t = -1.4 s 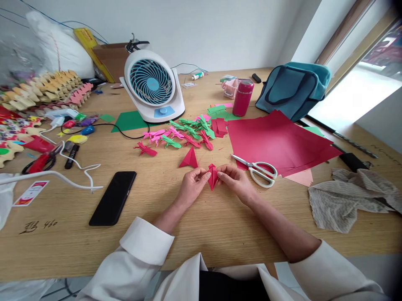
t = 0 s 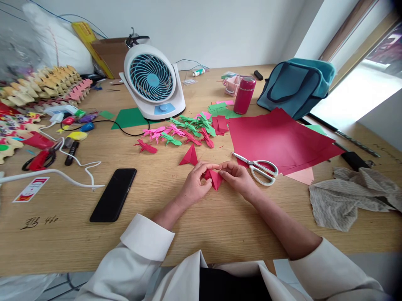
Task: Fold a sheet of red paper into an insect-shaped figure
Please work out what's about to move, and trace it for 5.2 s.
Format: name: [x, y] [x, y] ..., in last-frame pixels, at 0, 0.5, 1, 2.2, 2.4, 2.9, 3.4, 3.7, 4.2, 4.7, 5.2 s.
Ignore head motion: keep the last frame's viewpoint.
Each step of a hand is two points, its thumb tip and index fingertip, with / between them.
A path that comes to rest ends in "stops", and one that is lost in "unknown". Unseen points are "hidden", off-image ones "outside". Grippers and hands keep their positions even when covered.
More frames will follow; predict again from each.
left hand: [209, 180]/[220, 168] [214, 173]/[212, 174] [215, 174]/[214, 177] [217, 176]/[217, 181] [217, 179]/[217, 181] [214, 183]/[220, 185] [217, 184]/[221, 184] [217, 183]/[219, 187] [213, 180]/[212, 183] [212, 180]/[211, 181] [215, 182]/[213, 182]
right hand: [217, 172]/[216, 169] [218, 170]/[218, 175] [216, 177]/[217, 177] [215, 183]/[219, 179] [215, 183]/[220, 178] [214, 181]/[216, 173] [218, 183]/[217, 176] [216, 181]/[216, 178] [217, 178]/[218, 175] [221, 175]/[218, 177] [224, 178]/[215, 178]

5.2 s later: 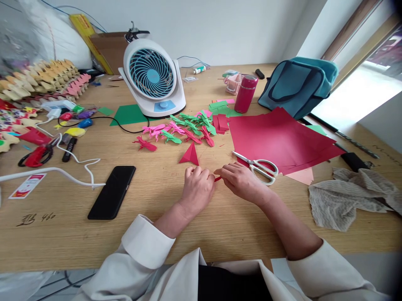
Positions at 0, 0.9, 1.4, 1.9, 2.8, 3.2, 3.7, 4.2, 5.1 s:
left hand: [215, 181]/[212, 181] [216, 179]/[213, 181] [216, 176]/[218, 183] [216, 177]/[219, 180] [215, 172]/[213, 174] [215, 174]/[216, 175] [207, 169]/[211, 169] [212, 173]/[214, 174] [211, 174]/[214, 176]
right hand: [224, 177]/[215, 177] [222, 175]/[221, 177] [221, 175]/[220, 174] [221, 174]/[220, 177] [215, 176]/[216, 176] [218, 176]/[219, 176] [221, 170]/[222, 171] stops

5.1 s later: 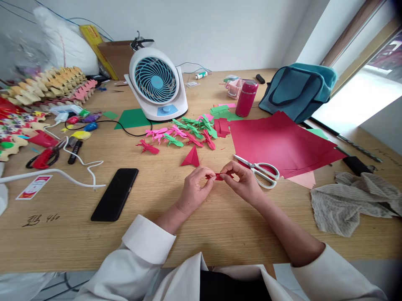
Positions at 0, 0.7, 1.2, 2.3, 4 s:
right hand: [222, 175]/[222, 177] [220, 178]/[220, 180] [220, 177]/[220, 179] [223, 174]/[222, 178] [239, 189]/[235, 181]

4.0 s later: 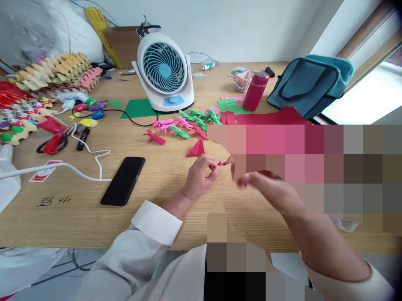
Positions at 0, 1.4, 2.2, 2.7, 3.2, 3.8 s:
small folded red paper: [220, 164] [220, 175] [218, 174] [217, 170] [216, 170] [216, 174]
right hand: [247, 180]/[243, 172] [220, 171]/[223, 178] [221, 170]/[222, 178] [219, 174]/[223, 180] stops

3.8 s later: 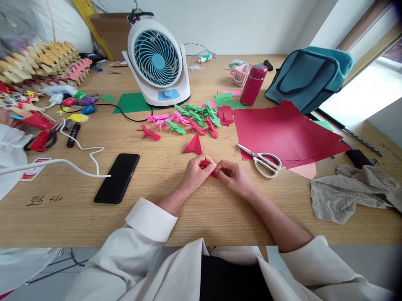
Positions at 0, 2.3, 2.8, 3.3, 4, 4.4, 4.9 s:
small folded red paper: [212, 170] [215, 160] [213, 161] [223, 154] stops
right hand: [216, 171]/[216, 176] [218, 164]/[220, 169] [218, 164]/[220, 170] [223, 159]/[226, 164] stops

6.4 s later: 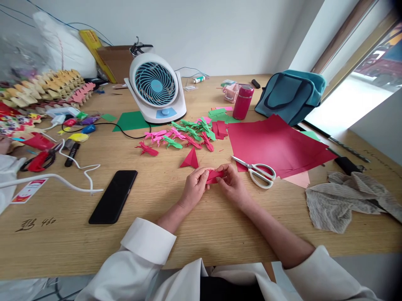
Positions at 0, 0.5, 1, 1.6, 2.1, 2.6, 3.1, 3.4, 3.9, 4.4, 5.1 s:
small folded red paper: [214, 176] [213, 178] [212, 177] [215, 175] [218, 176] [220, 177] [221, 177] [217, 180] [211, 187] stops
left hand: [209, 171]/[215, 170] [207, 170]/[213, 167] [217, 179]/[213, 166] [213, 179]/[219, 171] [214, 181]/[221, 175] [215, 181]/[221, 177] [215, 183]/[223, 179] [210, 173]/[219, 172] [215, 176]/[218, 180] [217, 178]/[222, 180] [220, 180]/[222, 180]
right hand: [217, 178]/[217, 172] [215, 181]/[210, 176] [221, 176]/[214, 175] [219, 172]/[220, 174] [220, 172]/[222, 174] [221, 170]/[223, 173] [222, 169]/[225, 172] [222, 171]/[224, 174] [216, 178]/[218, 181] [218, 176]/[219, 178] [219, 175]/[219, 179]

